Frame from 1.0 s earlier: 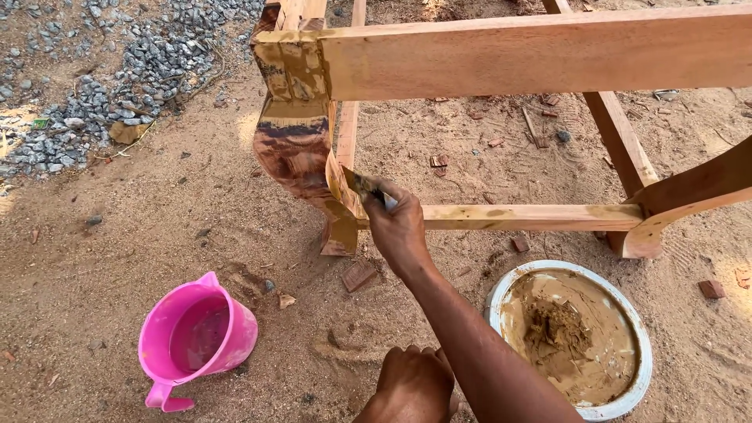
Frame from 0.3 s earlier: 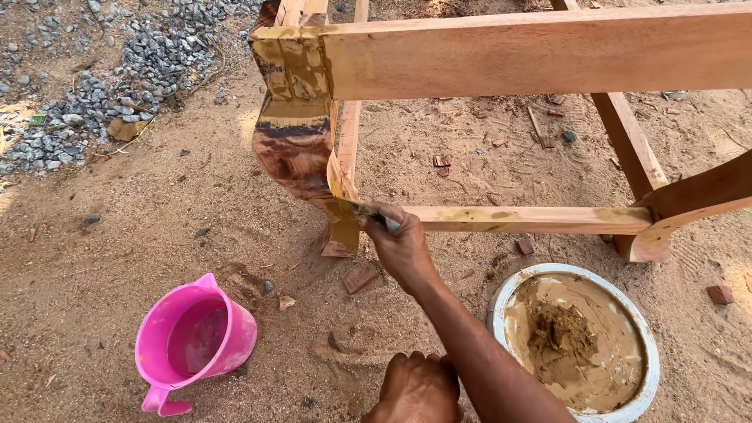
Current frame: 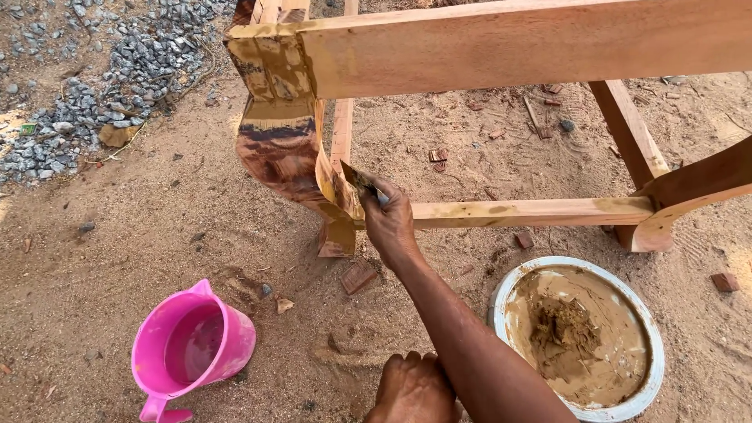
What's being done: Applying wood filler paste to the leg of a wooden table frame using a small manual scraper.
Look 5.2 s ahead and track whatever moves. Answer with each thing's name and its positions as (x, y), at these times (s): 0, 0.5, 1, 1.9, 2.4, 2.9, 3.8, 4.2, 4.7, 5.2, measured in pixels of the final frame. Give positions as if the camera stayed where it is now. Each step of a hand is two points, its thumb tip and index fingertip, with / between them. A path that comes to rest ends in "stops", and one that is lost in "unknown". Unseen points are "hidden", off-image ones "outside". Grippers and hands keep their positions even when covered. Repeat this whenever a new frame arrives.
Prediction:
small metal putty scraper: (363, 183) (354, 197) (371, 205) (359, 191) (366, 201) (369, 199) (353, 192) (364, 219) (357, 192) (367, 214)
left hand: (403, 361)/(414, 372) (420, 360)/(439, 371) (444, 408)/(427, 390) (433, 367)/(458, 375) (442, 370)/(442, 386) (428, 363)/(446, 375) (448, 389)/(435, 397) (452, 406)/(435, 394) (448, 397)/(447, 406) (450, 407)/(430, 398)
right hand: (363, 195)/(357, 178) (352, 205)/(344, 189) (370, 217)/(359, 207) (358, 198)/(351, 189) (368, 208)/(357, 197) (365, 212)/(358, 201) (359, 201)/(349, 187) (366, 228)/(355, 219) (363, 201)/(354, 189) (374, 229)/(365, 211)

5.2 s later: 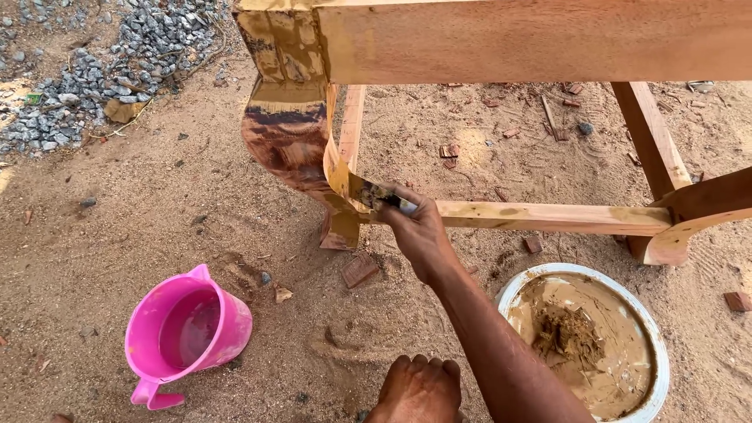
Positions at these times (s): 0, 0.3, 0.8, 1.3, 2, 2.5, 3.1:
small metal putty scraper: (376, 195) (356, 188) (368, 173) (371, 207) (377, 176) (391, 140) (381, 185)
left hand: (449, 394)/(429, 384) (454, 407)/(436, 401) (443, 392)/(428, 377) unknown
right hand: (382, 211)/(373, 192) (362, 198)/(352, 184) (371, 187)/(360, 175) (371, 214)/(357, 204) (372, 171)/(386, 165) (386, 137)/(382, 138) (377, 181)/(385, 179)

